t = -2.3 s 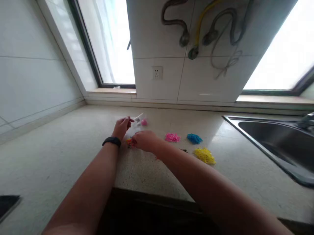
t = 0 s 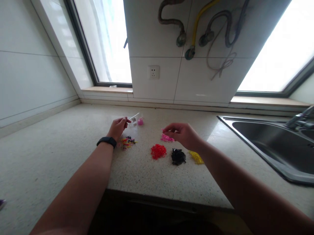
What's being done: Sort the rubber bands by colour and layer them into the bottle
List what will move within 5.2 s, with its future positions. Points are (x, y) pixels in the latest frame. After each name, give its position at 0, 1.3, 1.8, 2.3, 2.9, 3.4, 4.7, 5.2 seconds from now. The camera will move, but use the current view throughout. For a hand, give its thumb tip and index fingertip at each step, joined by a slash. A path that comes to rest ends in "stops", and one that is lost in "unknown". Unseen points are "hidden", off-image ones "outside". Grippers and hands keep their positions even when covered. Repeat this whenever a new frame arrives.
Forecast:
pink rubber band: (163, 133) (191, 131) (191, 132) hidden hidden hidden hidden hidden
black rubber band: hidden hidden hidden hidden hidden hidden (146, 129) (176, 145)
left hand: (127, 117)/(130, 122) (129, 121)/(131, 125) (129, 121)/(131, 125) (129, 121)/(131, 126) (130, 122)/(131, 126) (131, 130)/(130, 132) (146, 132)/(144, 132) (173, 147)/(175, 146)
right hand: (164, 133)/(163, 132) (188, 129)/(184, 133) (189, 131)/(186, 134) (179, 135)/(179, 137) (179, 135)/(178, 137) (184, 133)/(183, 134) stops

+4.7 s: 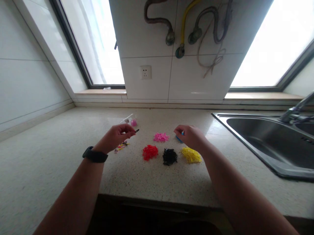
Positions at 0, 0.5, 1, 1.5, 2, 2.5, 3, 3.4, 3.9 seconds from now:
black rubber band: (137, 131) (163, 146) (167, 152) hidden hidden hidden (174, 168) (175, 166) (174, 165)
left hand: (135, 134)/(134, 133) (159, 148)/(160, 147) (164, 154)/(167, 152) (164, 156)/(168, 154) (168, 157)/(170, 155) (171, 164)/(170, 165) (172, 168)/(169, 167) (173, 165)/(170, 164) (148, 134)/(147, 137)

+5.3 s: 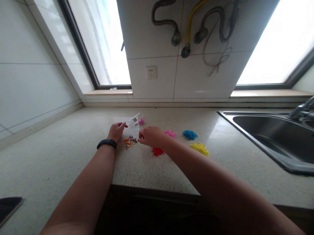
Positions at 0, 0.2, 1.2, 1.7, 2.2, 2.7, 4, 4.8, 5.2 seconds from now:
black rubber band: hidden hidden (156, 134) (180, 130) (181, 134) (181, 137) hidden hidden hidden
left hand: (126, 123)/(127, 127) (126, 123)/(127, 127) (127, 123)/(128, 127) (127, 124)/(128, 128) (128, 124)/(127, 128) (128, 125)/(127, 128) (129, 125)/(128, 129) (130, 128)/(129, 129) (132, 134)/(131, 135)
right hand: (139, 139)/(141, 139) (134, 141)/(136, 137) (159, 135)/(158, 135) (183, 133)/(182, 131) (183, 136)/(184, 134) (184, 139)/(184, 137) (188, 133)/(187, 134) (198, 123)/(198, 125) (199, 122)/(198, 123)

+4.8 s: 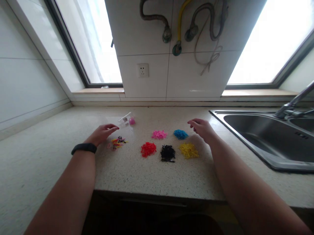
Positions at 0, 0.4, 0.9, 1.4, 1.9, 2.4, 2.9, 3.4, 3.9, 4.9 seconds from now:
black rubber band: hidden hidden (123, 137) (144, 136) (167, 136) (164, 139) (164, 136) (167, 139) (165, 143) hidden
left hand: (118, 128)/(118, 130) (121, 135)/(120, 136) (123, 135)/(122, 136) (145, 133)/(144, 134) (171, 136)/(170, 138) (166, 138)/(163, 139) (163, 137)/(161, 137) (164, 143)/(161, 140) (165, 147)/(161, 143) (165, 154)/(166, 153)
right hand: (189, 122)/(188, 124) (190, 121)/(189, 123) (187, 123)/(186, 126) (187, 124)/(185, 127) (186, 125)/(184, 127) stops

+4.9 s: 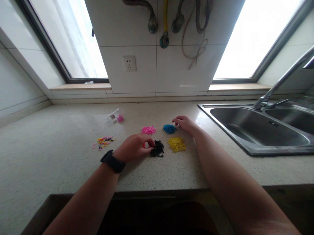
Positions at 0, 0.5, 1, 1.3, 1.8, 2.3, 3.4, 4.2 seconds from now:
left hand: (153, 149)/(154, 148) (151, 139)/(152, 138) (106, 119)/(107, 119) (106, 120)/(106, 122) (107, 120)/(108, 122) stops
right hand: (174, 120)/(172, 123) (174, 120)/(172, 123) (173, 120)/(172, 123) (173, 121)/(172, 124) (165, 119)/(164, 120) (118, 136)/(118, 136) (116, 133)/(117, 134) (166, 123)/(167, 124)

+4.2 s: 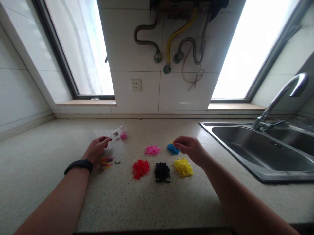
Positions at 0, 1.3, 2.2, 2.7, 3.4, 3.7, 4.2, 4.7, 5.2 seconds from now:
yellow rubber band: (173, 144) (177, 151) hidden hidden hidden hidden hidden hidden hidden
yellow rubber band: hidden hidden hidden hidden hidden hidden (109, 150) (161, 142) (161, 145)
left hand: (112, 138)/(112, 141) (112, 138)/(111, 140) (112, 138)/(111, 140) (113, 139)/(112, 141) (106, 149)/(104, 150) (103, 160)/(102, 159) (111, 151)/(110, 151) (162, 141)/(163, 143) (163, 145)/(162, 144)
right hand: (173, 145)/(173, 146) (181, 153)/(180, 154) (192, 156)/(193, 160) (182, 143)/(183, 148) (181, 140)/(182, 145) stops

